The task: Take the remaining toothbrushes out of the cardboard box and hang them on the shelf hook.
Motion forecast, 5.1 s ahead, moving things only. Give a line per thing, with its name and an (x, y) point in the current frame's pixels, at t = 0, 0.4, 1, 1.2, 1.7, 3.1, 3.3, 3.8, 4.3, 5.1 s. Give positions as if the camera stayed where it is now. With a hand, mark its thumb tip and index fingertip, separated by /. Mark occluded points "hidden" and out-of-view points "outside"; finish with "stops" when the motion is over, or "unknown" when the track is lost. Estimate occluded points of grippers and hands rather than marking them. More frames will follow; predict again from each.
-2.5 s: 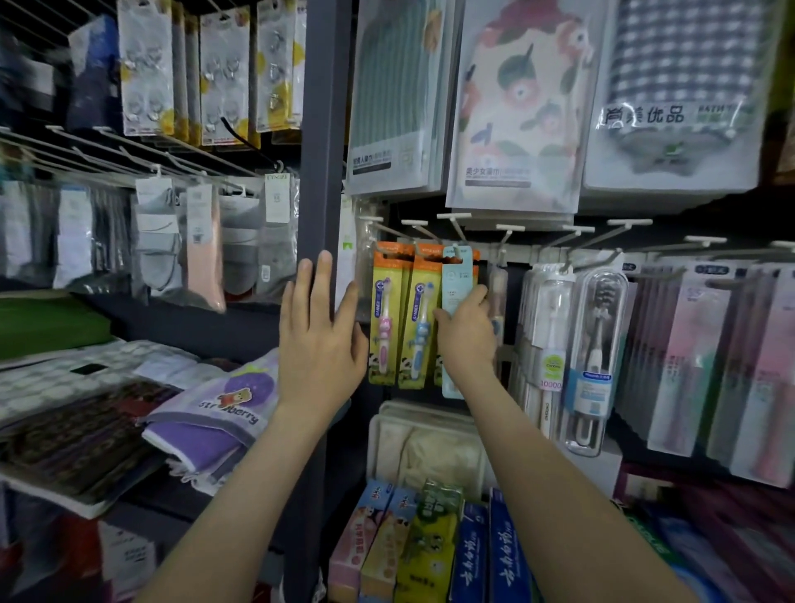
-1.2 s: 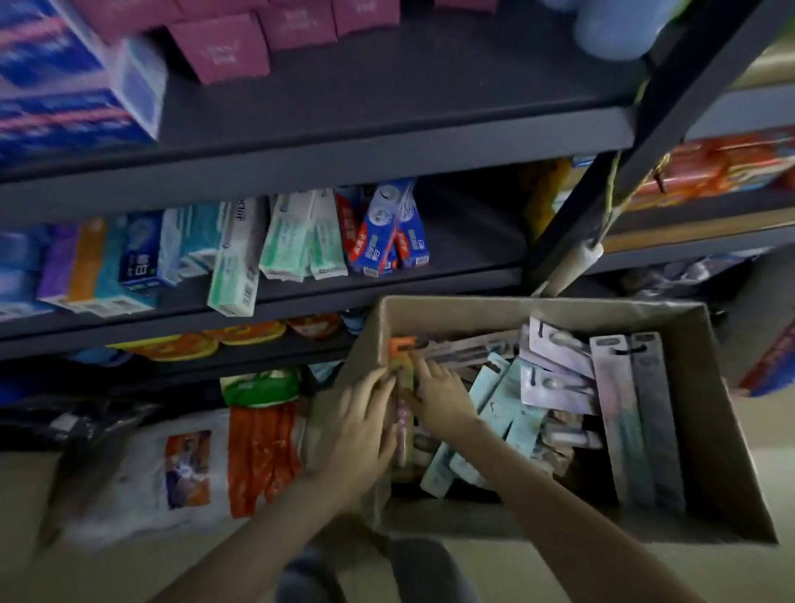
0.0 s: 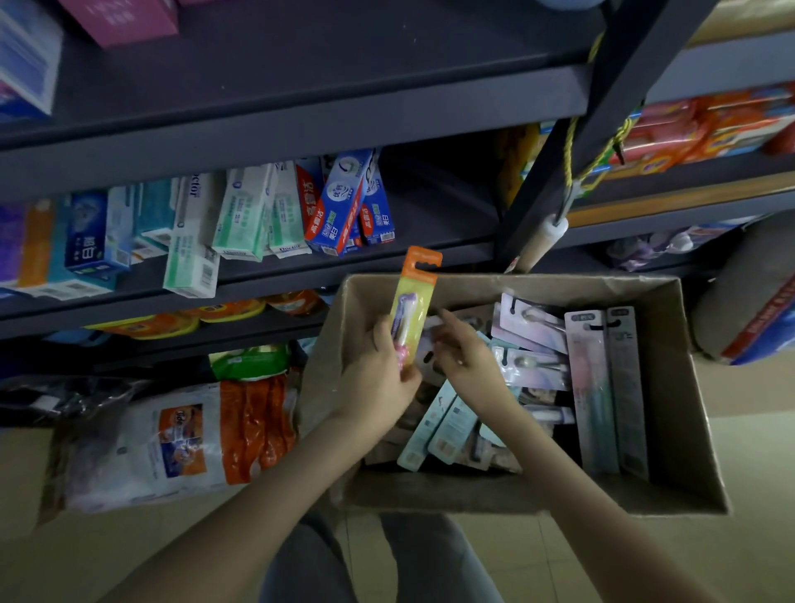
yellow pack with pink child toothbrush: (407, 317) (347, 333) outside hidden hidden hidden hidden hidden hidden hidden
blue-backed yellow pack with pink toothbrush: (430, 420) (430, 420) (430, 420) (430, 420) (430, 420) (430, 420) (430, 420) (430, 420) (461, 407) (379, 382)
blue-backed yellow pack with blue toothbrush: (457, 425) (457, 425) (457, 425) (457, 425) (457, 425) (457, 425) (457, 425) hidden hidden (469, 386)
left hand: (412, 351)/(382, 301) (376, 365)/(340, 315) outside unknown
right hand: (439, 347)/(434, 309) (389, 344)/(388, 315) outside unknown

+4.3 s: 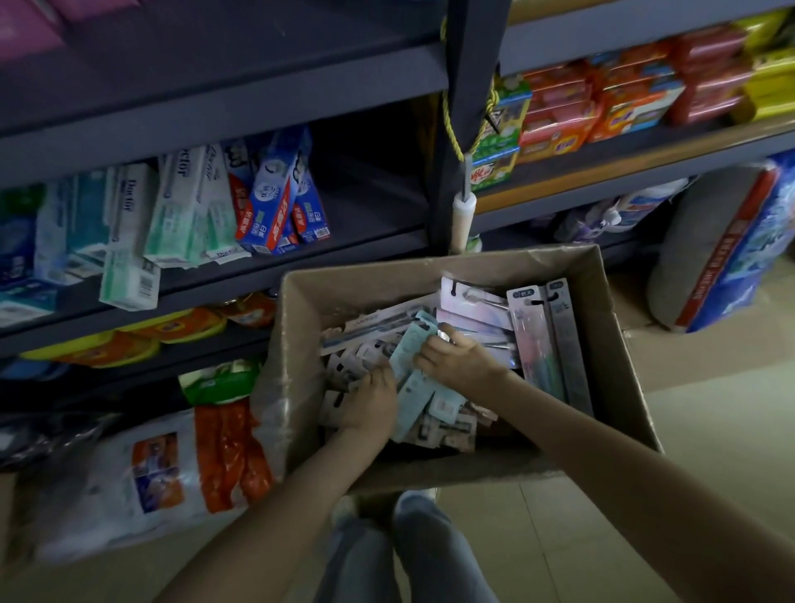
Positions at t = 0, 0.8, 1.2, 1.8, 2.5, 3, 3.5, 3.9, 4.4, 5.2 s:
blue-backed yellow pack with pink toothbrush: (414, 392) (312, 367) (233, 414) outside hidden hidden hidden hidden hidden hidden
blue-backed yellow pack with blue toothbrush: hidden (417, 369) (417, 369) outside hidden hidden hidden hidden hidden hidden
left hand: (386, 386)/(383, 357) (317, 349)/(321, 344) (279, 392)/(273, 375) outside unknown
right hand: (449, 365)/(445, 366) (427, 369)/(412, 345) (394, 358)/(437, 334) outside unknown

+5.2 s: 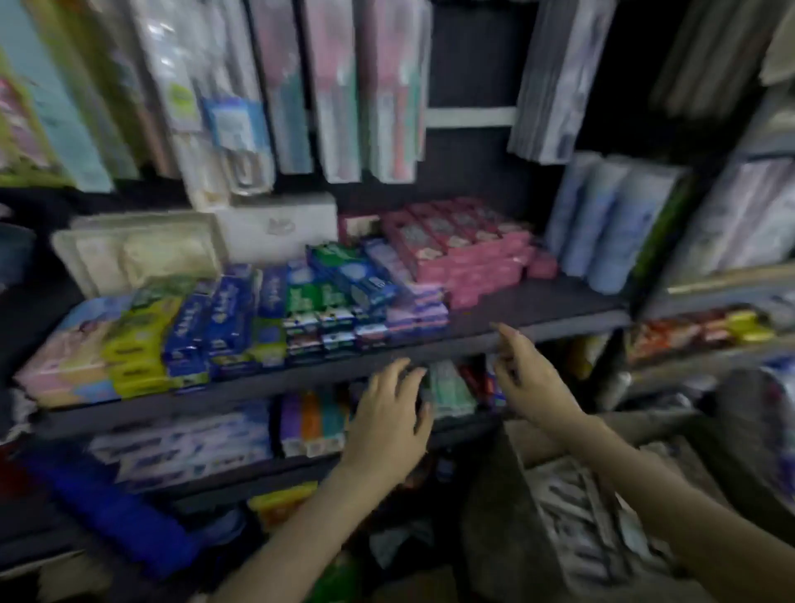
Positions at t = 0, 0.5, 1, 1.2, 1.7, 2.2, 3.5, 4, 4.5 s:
white pack with green-headed toothbrush: hidden (634, 472) (635, 459) (639, 451) (577, 480) (568, 474) (320, 523) outside outside
yellow child toothbrush pack with orange top: hidden (649, 513) (649, 513) (649, 513) (633, 517) (642, 500) (492, 445) outside outside
left hand: (431, 394)/(423, 361) (604, 505)/(599, 475) (645, 509)/(602, 466) (653, 484)/(626, 441) (595, 476)/(558, 459) (591, 465)/(557, 457) (332, 507)/(333, 482) outside outside
right hand: (496, 364)/(494, 324) (643, 514)/(636, 473) (639, 470)/(626, 441) (645, 432)/(622, 417) (612, 506)/(644, 492) (637, 527)/(627, 505) (452, 456)/(463, 354) outside outside

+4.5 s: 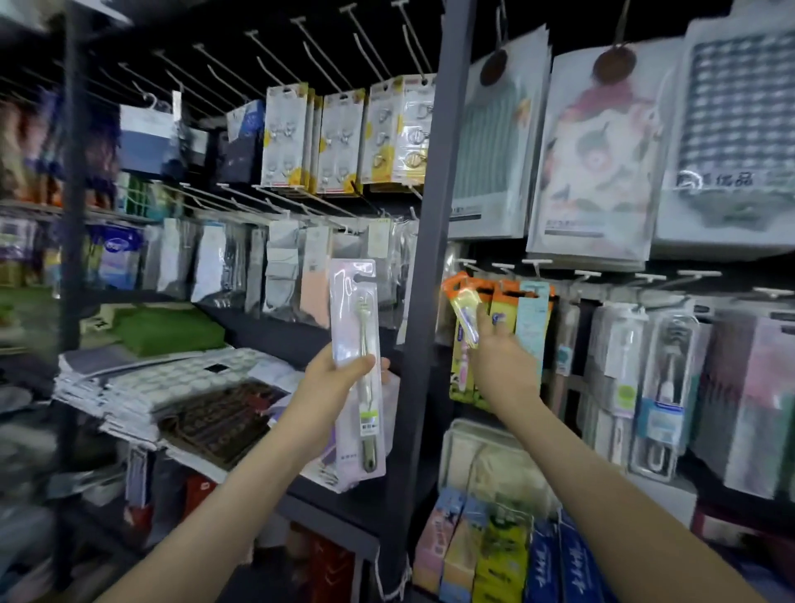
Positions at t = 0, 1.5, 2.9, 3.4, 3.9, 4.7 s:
white pack with green-headed toothbrush: (358, 370) outside outside outside outside outside
yellow child toothbrush pack with orange top: (471, 323) (539, 357) hidden hidden hidden hidden
left hand: (370, 356)/(374, 344) outside outside outside outside outside
right hand: (476, 351)/(484, 301) outside outside outside outside outside

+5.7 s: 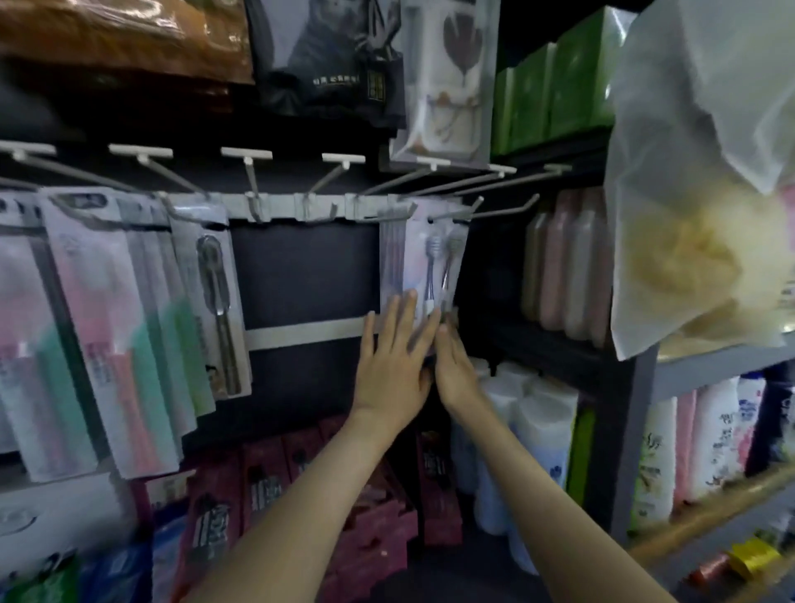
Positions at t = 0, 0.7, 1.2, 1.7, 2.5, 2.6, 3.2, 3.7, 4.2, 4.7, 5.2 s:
left hand: (420, 369)/(429, 306) outside/(498, 558) outside outside outside outside outside outside outside outside outside
right hand: (438, 324)/(439, 310) outside/(512, 561) outside outside outside outside outside outside outside outside outside

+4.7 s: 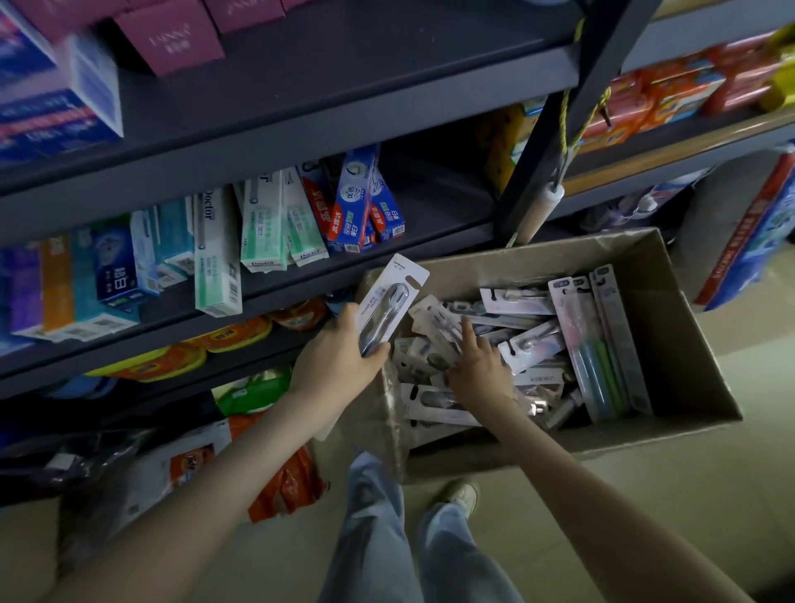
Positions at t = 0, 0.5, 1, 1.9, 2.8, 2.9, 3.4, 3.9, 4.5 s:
white pack with gray-blue toothbrush: (369, 342) (336, 267) (317, 329) (359, 329) (386, 339) (389, 338) (403, 342) (387, 342) (416, 236)
clear and white toothbrush pack: (462, 348) (493, 231) (434, 373) hidden hidden hidden hidden hidden hidden
white pack with dark toothbrush: hidden hidden hidden hidden hidden (504, 361) (484, 367) (478, 350) (568, 202)
left hand: (385, 337)/(359, 309) (373, 237)/(321, 211) (343, 303)/(301, 298) (378, 318)/(345, 292) (402, 337)/(374, 298) (404, 336)/(376, 296) (417, 339)/(393, 295) (403, 341)/(375, 296) (443, 247)/(377, 159)
right hand: (449, 368)/(472, 315) (503, 234)/(500, 197) (443, 329)/(472, 293) (523, 347)/(483, 338) (472, 365)/(487, 343) (469, 371)/(483, 343) (511, 378)/(508, 335) (465, 376)/(493, 322) (506, 287)/(601, 174)

